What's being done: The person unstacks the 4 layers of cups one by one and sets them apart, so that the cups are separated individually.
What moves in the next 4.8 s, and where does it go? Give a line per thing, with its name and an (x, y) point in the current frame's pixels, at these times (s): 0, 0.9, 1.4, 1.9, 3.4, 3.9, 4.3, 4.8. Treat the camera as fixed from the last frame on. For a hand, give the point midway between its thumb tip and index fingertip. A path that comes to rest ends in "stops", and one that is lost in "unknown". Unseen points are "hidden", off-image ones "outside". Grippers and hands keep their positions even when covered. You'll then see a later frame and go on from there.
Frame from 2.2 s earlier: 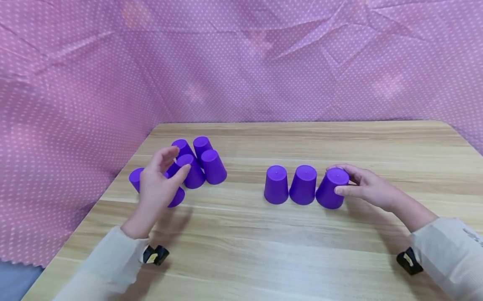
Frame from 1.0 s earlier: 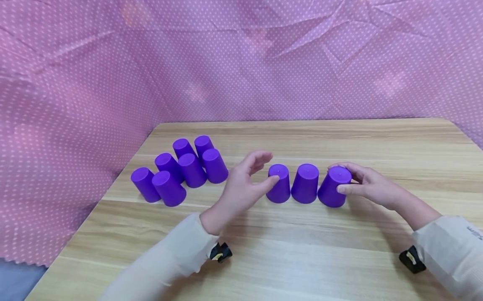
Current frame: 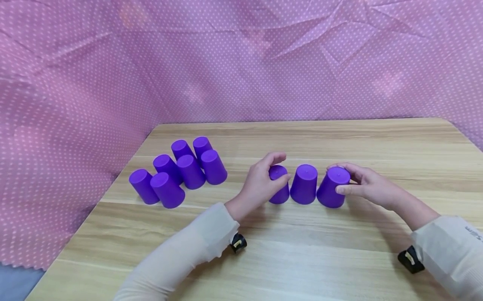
purple plastic cup: (278, 184) (277, 183) (266, 184) (235, 182) (189, 188) (190, 189) stops
left hand: (284, 165) (284, 172) (273, 172) (240, 169) (192, 173) stops

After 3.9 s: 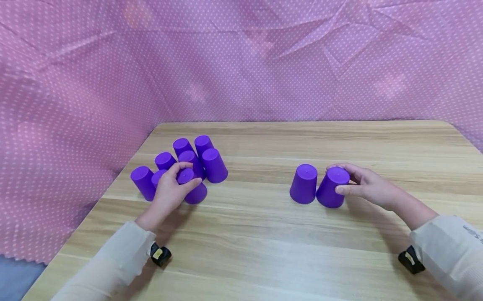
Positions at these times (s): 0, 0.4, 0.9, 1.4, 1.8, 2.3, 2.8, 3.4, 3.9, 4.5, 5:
left hand: (193, 172) (193, 173) (194, 173) (193, 169) (196, 162) (220, 159) (254, 160) (296, 169) (304, 169) stops

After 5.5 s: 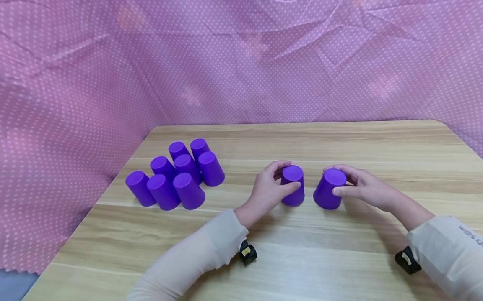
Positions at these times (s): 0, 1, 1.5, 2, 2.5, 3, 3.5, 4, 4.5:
purple plastic cup: (293, 186) (259, 185) (237, 184) (221, 184) (217, 184) stops
purple plastic cup: (330, 189) (330, 189) (330, 189) (330, 189) (330, 189) (330, 189) (330, 189) (329, 187) (312, 174)
left hand: (293, 174) (256, 173) (233, 172) (216, 172) (212, 173) stops

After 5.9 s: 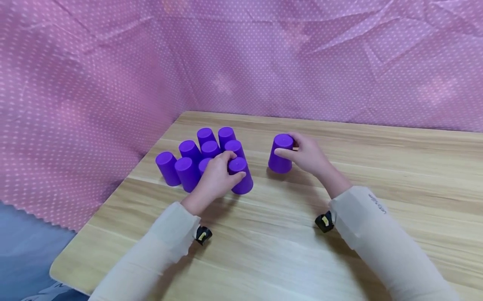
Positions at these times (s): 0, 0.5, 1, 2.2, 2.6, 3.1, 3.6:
purple plastic cup: (281, 154) (263, 154) (256, 157) stops
right hand: (275, 144) (256, 144) (248, 148) (243, 150) stops

